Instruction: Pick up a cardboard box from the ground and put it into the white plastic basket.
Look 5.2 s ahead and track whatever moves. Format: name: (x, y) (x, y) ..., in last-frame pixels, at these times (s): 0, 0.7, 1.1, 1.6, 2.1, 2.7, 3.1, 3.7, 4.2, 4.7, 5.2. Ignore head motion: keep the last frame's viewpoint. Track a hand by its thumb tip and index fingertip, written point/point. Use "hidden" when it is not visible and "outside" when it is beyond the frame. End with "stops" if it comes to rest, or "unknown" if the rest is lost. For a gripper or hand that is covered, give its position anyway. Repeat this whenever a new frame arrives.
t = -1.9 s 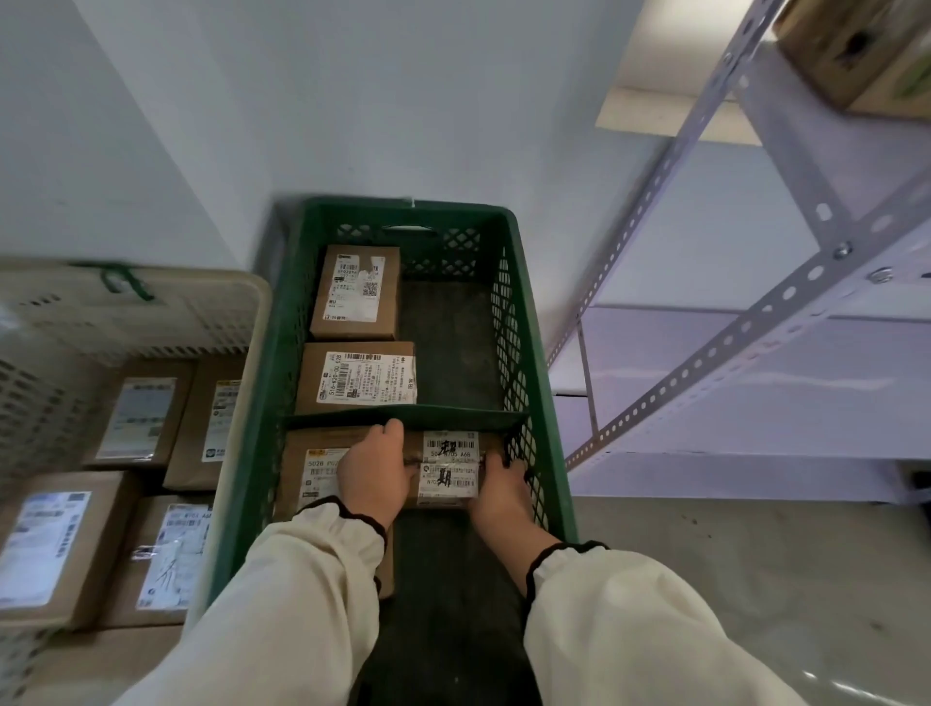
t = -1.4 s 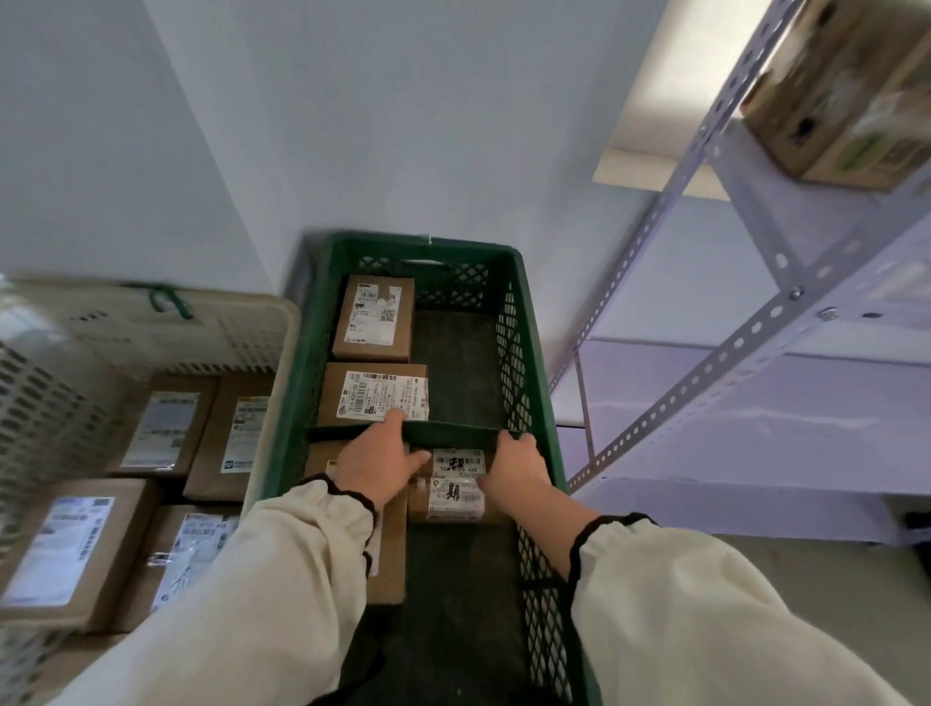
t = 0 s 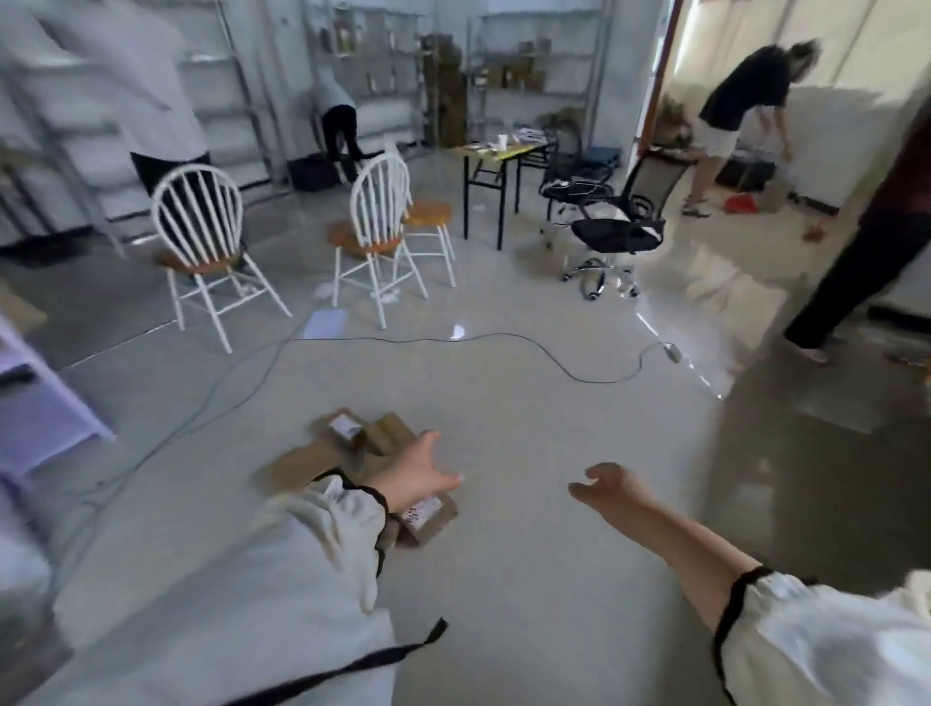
SIBIONICS cardboard box marked 134: hidden (339, 495) (339, 495) (360, 533) (361, 534) (358, 541) (363, 549) (376, 565) (374, 575) (374, 574) (360, 541)
left hand: (465, 479)/(439, 436) (263, 449)/(236, 446) (321, 506)/(303, 499) (349, 541)/(337, 534) (350, 546)/(348, 539) (331, 534)/(327, 558) (329, 529)/(325, 565) (351, 537)/(346, 561) (353, 548)/(344, 564) (350, 561)/(347, 579) (339, 566)/(337, 566)
right hand: (569, 490)/(586, 480) (321, 428)/(335, 429) (360, 487)/(367, 482) (367, 523)/(373, 522) (368, 526)/(373, 513) (357, 519)/(358, 522) (355, 528)/(366, 519) (343, 555)/(351, 556) (359, 546)/(362, 547) (382, 550)/(404, 558) (381, 538)/(383, 531)

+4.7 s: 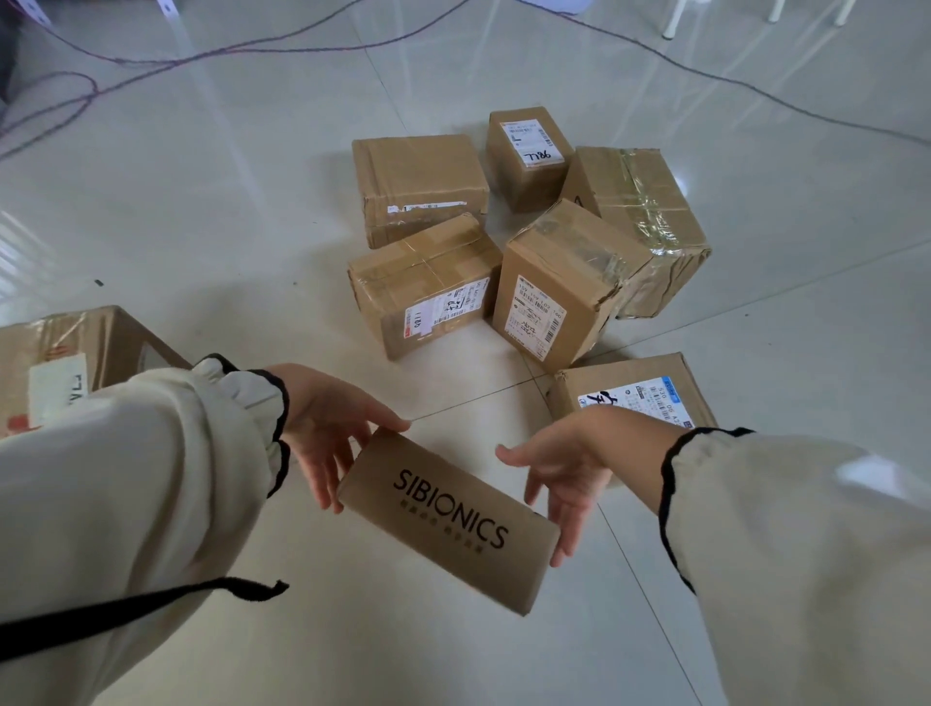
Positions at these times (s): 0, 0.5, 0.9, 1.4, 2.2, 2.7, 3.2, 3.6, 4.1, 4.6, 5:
SIBIONICS cardboard box marked 134: (448, 517) (453, 401) (454, 406) (450, 402) hidden hidden hidden hidden hidden hidden hidden
left hand: (406, 434)/(382, 463) (377, 426)/(376, 416) (395, 424)/(384, 411) (387, 429)/(385, 408) unknown
right hand: (495, 456)/(535, 501) (508, 424)/(516, 404) (507, 419)/(514, 421) (508, 419)/(510, 418) unknown

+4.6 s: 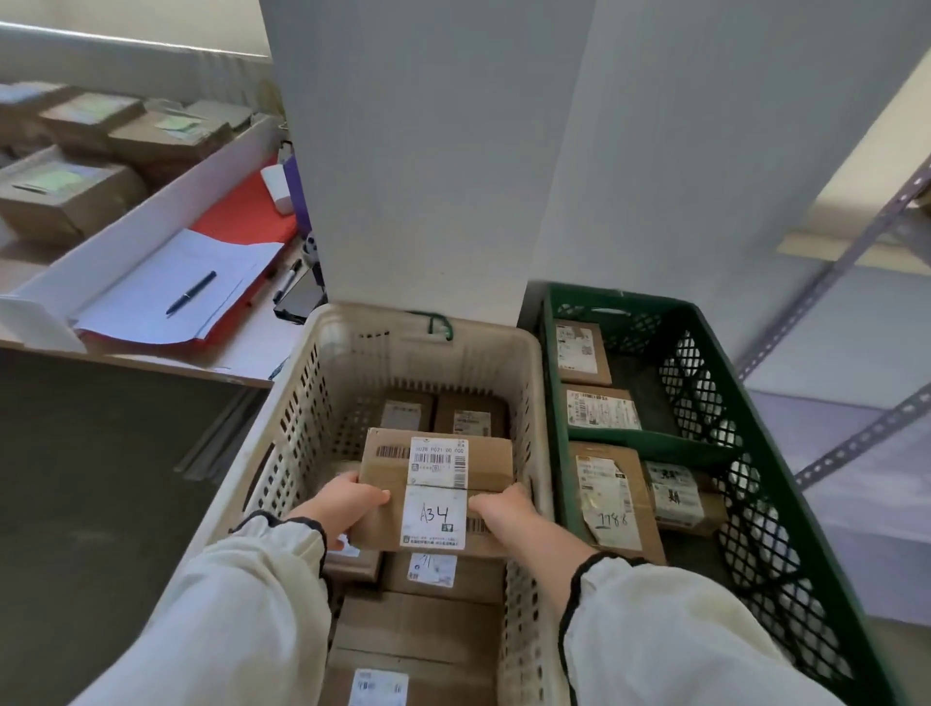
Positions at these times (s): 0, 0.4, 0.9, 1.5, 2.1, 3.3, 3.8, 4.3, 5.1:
SIBIONICS cardboard box marked 134: (435, 492) (447, 489) (444, 506) (440, 523) (441, 524) (422, 580) hidden hidden hidden
left hand: (385, 495)/(378, 483) (407, 484)/(394, 491) (403, 505)/(395, 506) (394, 514)/(387, 521) (395, 514)/(379, 516) (203, 494)/(200, 522) unknown
right hand: (472, 502)/(513, 489) (477, 496)/(513, 482) (476, 522)/(521, 498) (469, 538)/(519, 501) (473, 542)/(511, 506) (264, 493)/(280, 488) unknown

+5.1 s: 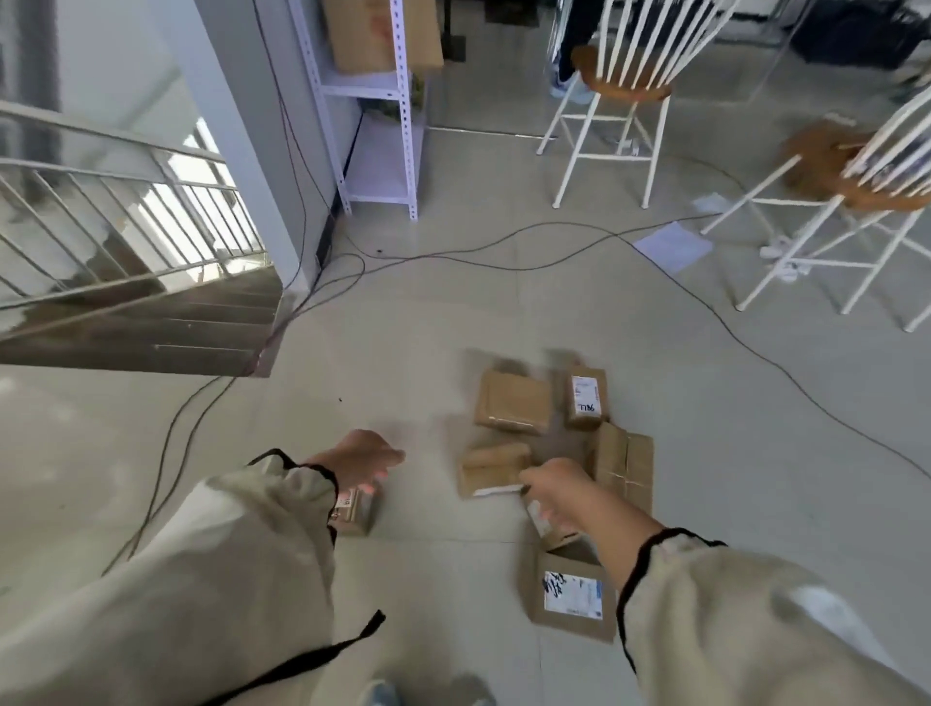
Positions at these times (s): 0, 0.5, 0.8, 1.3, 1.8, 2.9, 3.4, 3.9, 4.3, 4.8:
cardboard box with red tape and yellow-cornered label: (354, 507) (354, 507) (350, 506) (370, 500) (402, 524) (395, 531) (395, 502) (452, 364) outside hidden
left hand: (398, 454)/(394, 464) (371, 494)/(348, 469) (363, 497)/(340, 464) (360, 480)/(343, 463) (377, 520)/(372, 522) (377, 524)/(378, 527) (370, 496)/(376, 497) (401, 359)/(409, 372) (611, 238)/(619, 269) unknown
right hand: (525, 483)/(530, 490) (416, 493)/(424, 495) (390, 504)/(398, 506) (427, 496)/(431, 504) (440, 503)/(448, 512) (419, 515)/(420, 516) (416, 494)/(413, 484) (509, 384)/(497, 368) (841, 361)/(800, 318) unknown

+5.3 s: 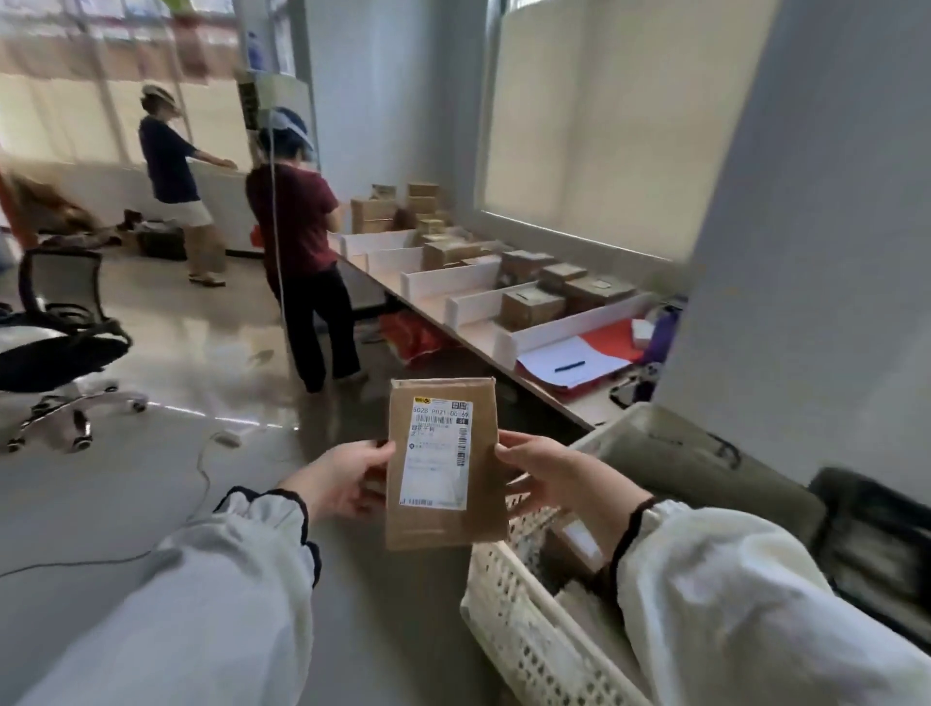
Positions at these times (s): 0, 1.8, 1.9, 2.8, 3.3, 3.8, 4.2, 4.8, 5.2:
cardboard box with red tape and yellow-cornered label: (444, 463) (553, 555) (552, 559) (549, 555) (547, 559) (547, 553) (538, 567) stops
right hand: (499, 454)/(477, 442) (572, 574)/(565, 569) (571, 575)/(563, 573) (545, 578)/(558, 587) (548, 576)/(559, 589) (522, 577)/(526, 585) (517, 593)/(521, 611) (522, 593)/(538, 613) (595, 524)/(617, 545)

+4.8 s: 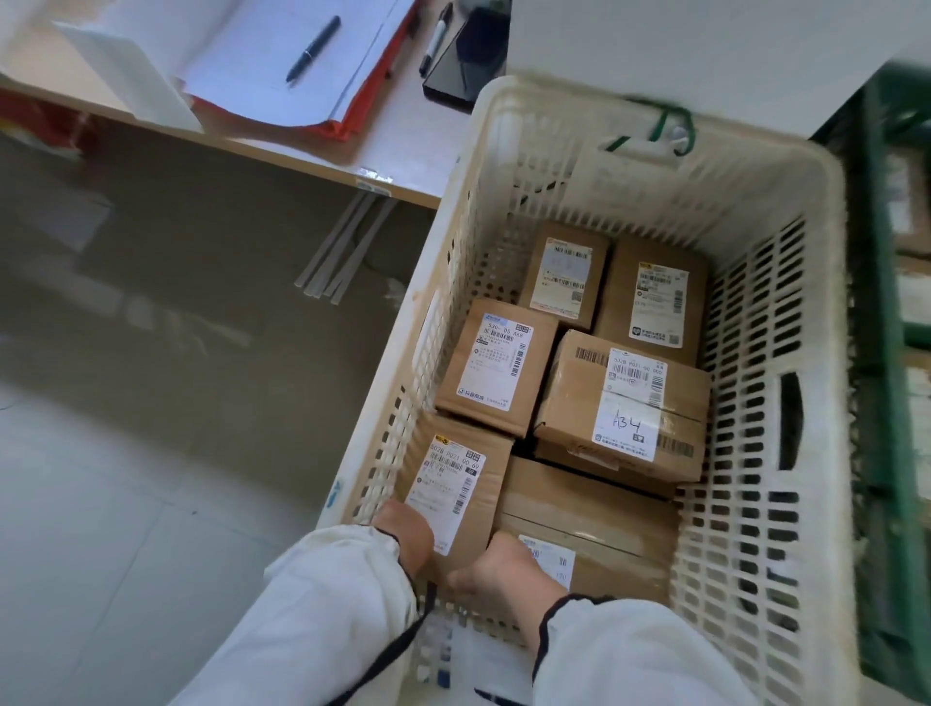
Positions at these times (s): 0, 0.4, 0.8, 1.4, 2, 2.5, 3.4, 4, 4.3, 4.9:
cardboard box with red tape and yellow-cornered label: (449, 492) (453, 512) (453, 512) hidden hidden hidden hidden hidden hidden hidden
left hand: (407, 547)/(404, 533) (454, 414)/(465, 392) (260, 521)/(202, 398) unknown
right hand: (444, 579)/(476, 561) (516, 461)/(556, 444) (424, 454)/(469, 387) unknown

